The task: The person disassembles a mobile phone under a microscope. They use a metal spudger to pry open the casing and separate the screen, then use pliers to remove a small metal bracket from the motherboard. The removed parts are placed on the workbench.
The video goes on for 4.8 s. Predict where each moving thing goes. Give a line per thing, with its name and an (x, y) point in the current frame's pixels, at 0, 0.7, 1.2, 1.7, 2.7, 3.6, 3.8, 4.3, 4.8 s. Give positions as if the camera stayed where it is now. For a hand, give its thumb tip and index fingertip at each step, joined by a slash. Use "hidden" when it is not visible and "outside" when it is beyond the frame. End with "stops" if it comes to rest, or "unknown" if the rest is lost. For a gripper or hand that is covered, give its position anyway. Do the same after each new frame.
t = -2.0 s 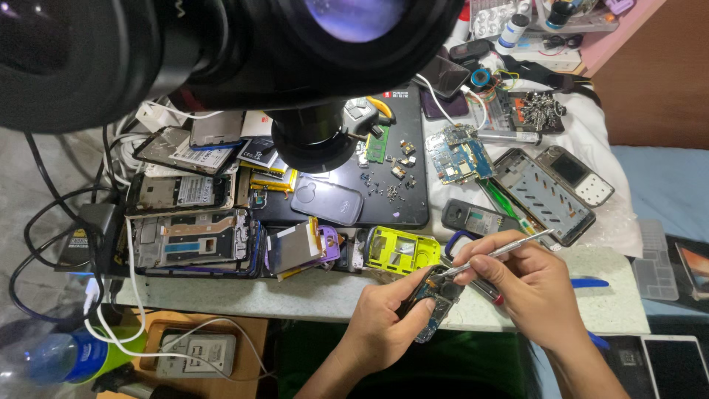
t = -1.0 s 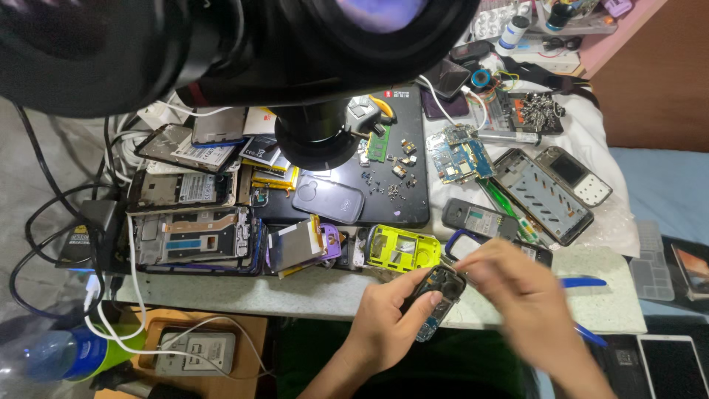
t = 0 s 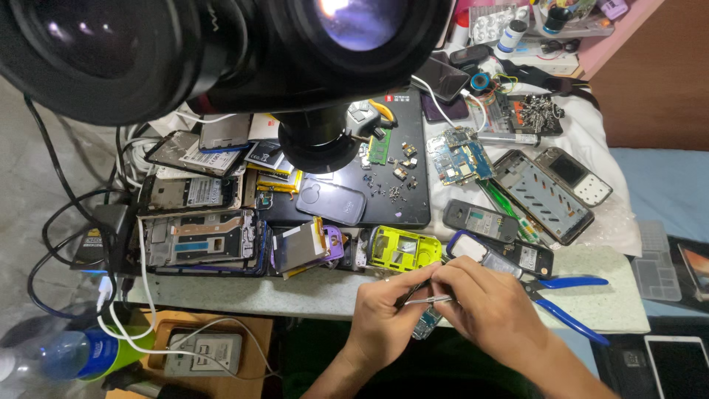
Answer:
opened phone with blue circuit board: (427, 307) (430, 300) (436, 297) (425, 290) (410, 286) (400, 295) (400, 293) (396, 290) (397, 271)
metal spudger: (434, 299) (432, 286) (486, 250) (472, 276) (438, 304) (460, 212) (417, 167) (421, 166) (430, 259)
left hand: (428, 297)/(433, 266) (424, 288)/(433, 265) (428, 279)/(433, 268) (427, 284)/(429, 283) (412, 289)/(410, 284) (404, 292)/(403, 287) (405, 288)/(404, 285) (397, 285)/(401, 283) (390, 258)/(404, 254)
right hand: (434, 301)/(438, 278) (429, 288)/(445, 271) (453, 261)/(452, 259) (438, 290)/(441, 281) (426, 304)/(427, 279) (452, 206)/(446, 195) (402, 170)/(407, 164) (404, 168)/(411, 164) (410, 263)/(403, 250)

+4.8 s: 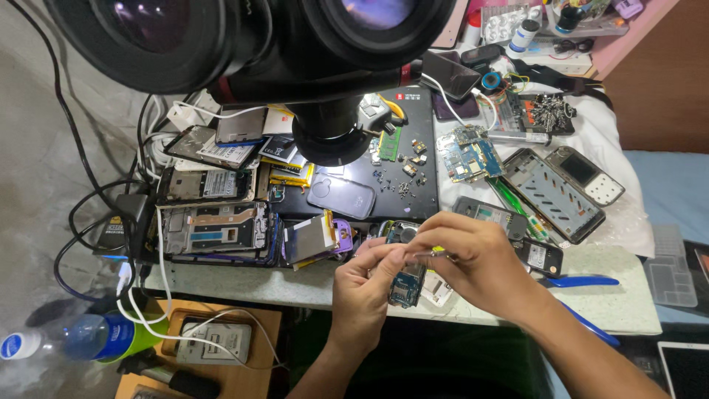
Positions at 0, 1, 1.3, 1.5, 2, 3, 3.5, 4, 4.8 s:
opened phone with blue circuit board: (405, 266) (403, 264) (415, 264) (421, 263) (420, 264) (415, 265) (417, 266) (412, 260) (414, 260)
metal spudger: (439, 255) (461, 255) (471, 262) (481, 258) (487, 255) (480, 285) (481, 280) (488, 277) (491, 292)
left hand: (399, 252)/(413, 250) (392, 272)/(377, 230) (401, 269)/(397, 233) (400, 262)/(406, 236) (397, 259)/(411, 236) (396, 274)/(394, 246) (395, 273)/(395, 245) (387, 259)/(384, 226) (388, 261)/(385, 227)
right hand: (419, 258)/(412, 245) (439, 258)/(442, 246) (444, 261)/(444, 251) (448, 256)/(448, 247) (448, 260)/(447, 251) (444, 289)/(449, 284) (447, 282)/(449, 278) (452, 282)/(447, 275) (451, 292)/(446, 279)

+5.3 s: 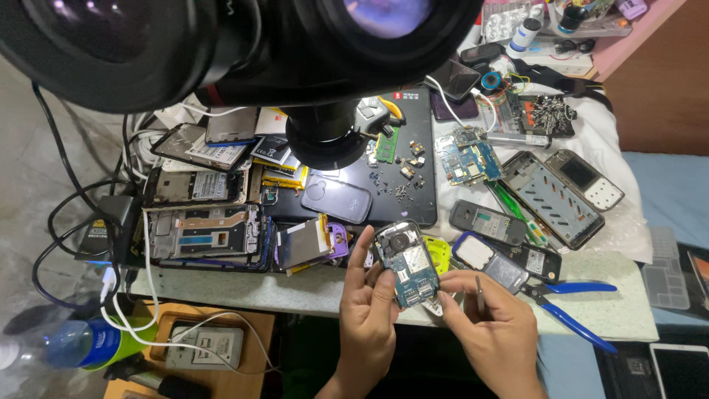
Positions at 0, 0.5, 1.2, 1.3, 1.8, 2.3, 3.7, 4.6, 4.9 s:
opened phone with blue circuit board: (407, 264) (416, 272) (395, 268) (394, 267) (391, 266) (392, 265) (392, 267) (409, 275) (406, 275)
metal spudger: (480, 297) (491, 294) (456, 318) (455, 316) (456, 315) (456, 312) (448, 301) hidden hidden
left hand: (387, 276)/(370, 231) (396, 284)/(391, 246) (399, 280)/(375, 241) (398, 280)/(372, 241) (398, 278)/(357, 229) (399, 280)/(356, 231) (398, 283)/(354, 237) (409, 287)/(378, 236) (407, 286)/(375, 235)
right hand: (442, 298)/(444, 288) (455, 291)/(455, 285) (459, 334)/(455, 302) (457, 331)/(453, 303) (459, 327)/(454, 301) (458, 326)/(454, 299) (463, 328)/(456, 298) (495, 333)/(493, 317) (498, 339)/(494, 324)

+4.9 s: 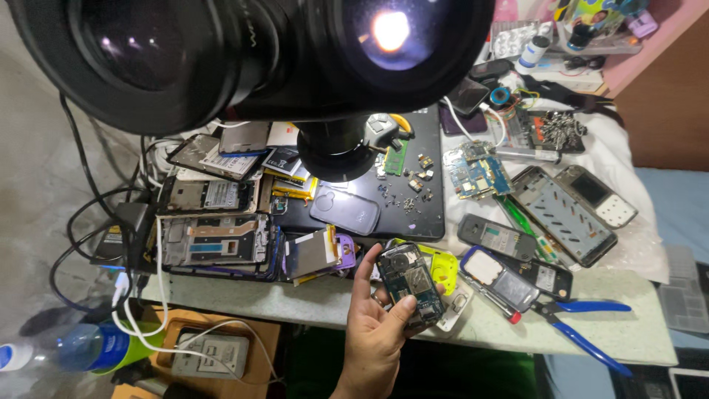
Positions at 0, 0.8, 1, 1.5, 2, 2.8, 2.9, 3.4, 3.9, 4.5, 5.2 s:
opened phone with blue circuit board: (410, 286) (403, 280) (400, 285) (419, 300) (427, 299) (432, 304) (432, 304) (429, 304) (429, 306) (425, 309) (435, 314)
metal spudger: hidden hidden hidden (502, 325) (529, 346) (530, 342) (530, 345) (526, 351) (529, 329) (524, 316) (536, 332)
left hand: (412, 297)/(380, 245) (403, 292)/(375, 241) (402, 298)/(373, 244) (415, 315)/(395, 254) (424, 313)/(408, 254) (428, 319)/(408, 261) (430, 320)/(411, 261) (442, 327)/(409, 259) (454, 332)/(411, 260) (447, 333)/(406, 263) (454, 338)/(416, 269)
right hand: (503, 353)/(499, 338) (523, 371)/(514, 360) (508, 372)/(498, 364) (509, 333)/(496, 321) (528, 342)/(510, 312) (494, 321)/(490, 305) (489, 322)/(487, 305) (497, 314)/(479, 312) (510, 314)/(488, 309) (492, 305)/(477, 301) (505, 312)/(492, 302)

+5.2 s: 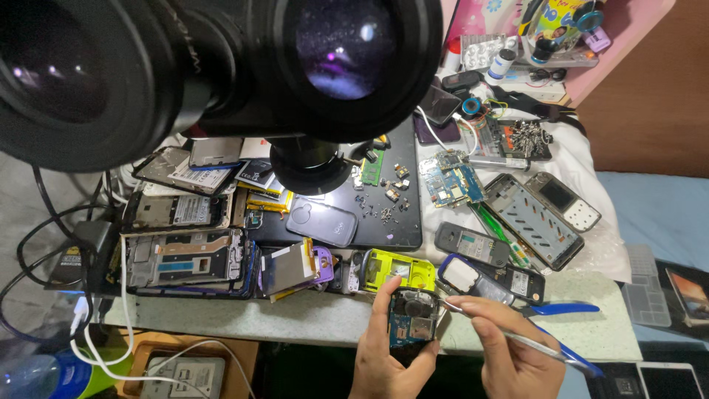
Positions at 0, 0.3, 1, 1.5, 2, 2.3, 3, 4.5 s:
opened phone with blue circuit board: (414, 321) (414, 323) (412, 322) (407, 320) (407, 318) (407, 315) (408, 311) (427, 301)
metal spudger: (512, 335) (503, 358) (504, 294) (503, 301) (502, 304) (499, 302) (523, 324) (526, 320)
left hand: (434, 344)/(395, 276) (430, 343)/(397, 279) (430, 350)/(400, 277) (428, 349)/(399, 272) (425, 350)/(400, 272) (424, 350)/(401, 272) (424, 332)/(390, 263) (403, 297)/(401, 256)
right hand: (482, 317)/(469, 307) (463, 319)/(457, 308) (484, 289)/(462, 292) (479, 292)/(459, 295) (480, 293)/(461, 296) (481, 294)/(462, 295) (495, 310)/(479, 309) (494, 317)/(480, 320)

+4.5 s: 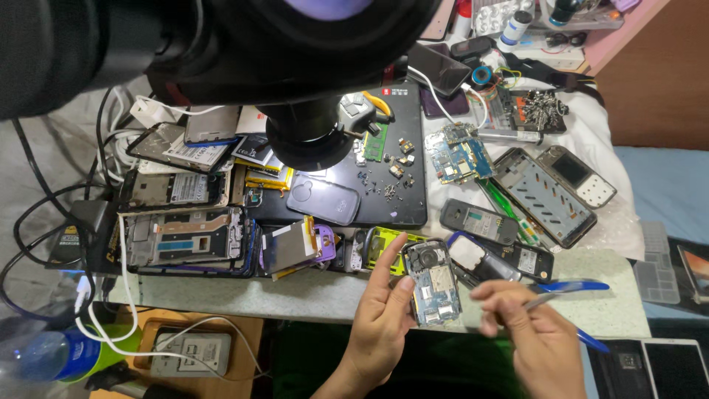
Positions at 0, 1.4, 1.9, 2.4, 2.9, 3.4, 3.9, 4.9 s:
opened phone with blue circuit board: (432, 284) (428, 284) (427, 285) (428, 284) (420, 272) (420, 273) (425, 276) (417, 272)
metal spudger: (534, 304) (500, 347) (500, 349) (504, 348) (566, 339) (513, 345) (510, 339) (509, 339)
left hand: (408, 280)/(406, 238) (421, 313)/(409, 243) (417, 307)/(403, 242) (422, 307)/(400, 242) (419, 299)/(393, 245) (420, 300)/(392, 251) (427, 305)/(396, 259) (417, 301)/(386, 259)
right hand: (501, 301)/(486, 303) (474, 322)/(455, 285) (472, 320)/(456, 284) (475, 315)/(458, 281) (537, 317)/(501, 320) (476, 329)/(467, 318) (472, 323)/(467, 309) (472, 328)/(475, 306)

